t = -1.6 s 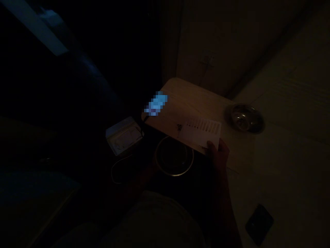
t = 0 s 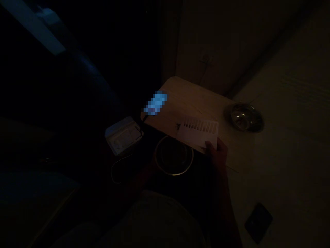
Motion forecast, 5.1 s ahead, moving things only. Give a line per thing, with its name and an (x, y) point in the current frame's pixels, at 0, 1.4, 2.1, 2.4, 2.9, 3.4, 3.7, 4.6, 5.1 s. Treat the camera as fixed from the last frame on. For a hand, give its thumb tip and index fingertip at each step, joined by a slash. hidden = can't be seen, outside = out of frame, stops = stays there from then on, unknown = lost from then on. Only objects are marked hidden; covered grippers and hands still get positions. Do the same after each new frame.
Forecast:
white slotted plastic scraper: (199, 132) (207, 128) (202, 127) (202, 127) (201, 127) (200, 128) (198, 130) (200, 128) (200, 128)

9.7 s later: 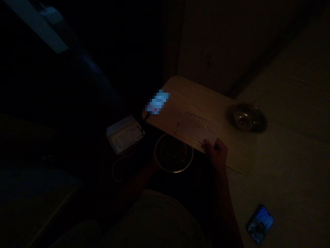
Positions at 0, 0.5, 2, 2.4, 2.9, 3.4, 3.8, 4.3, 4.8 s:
white slotted plastic scraper: (200, 128) (196, 132) (193, 134) (197, 132) (194, 133) (201, 128) (213, 125) (218, 125) (218, 125)
right hand: (205, 140)/(205, 143) (203, 141)/(203, 144) (201, 142)/(202, 145) (203, 141)/(204, 144) (202, 142)/(203, 145) (206, 140)/(207, 144) (216, 138)/(216, 138) (220, 138)/(220, 136) (222, 138)/(222, 136)

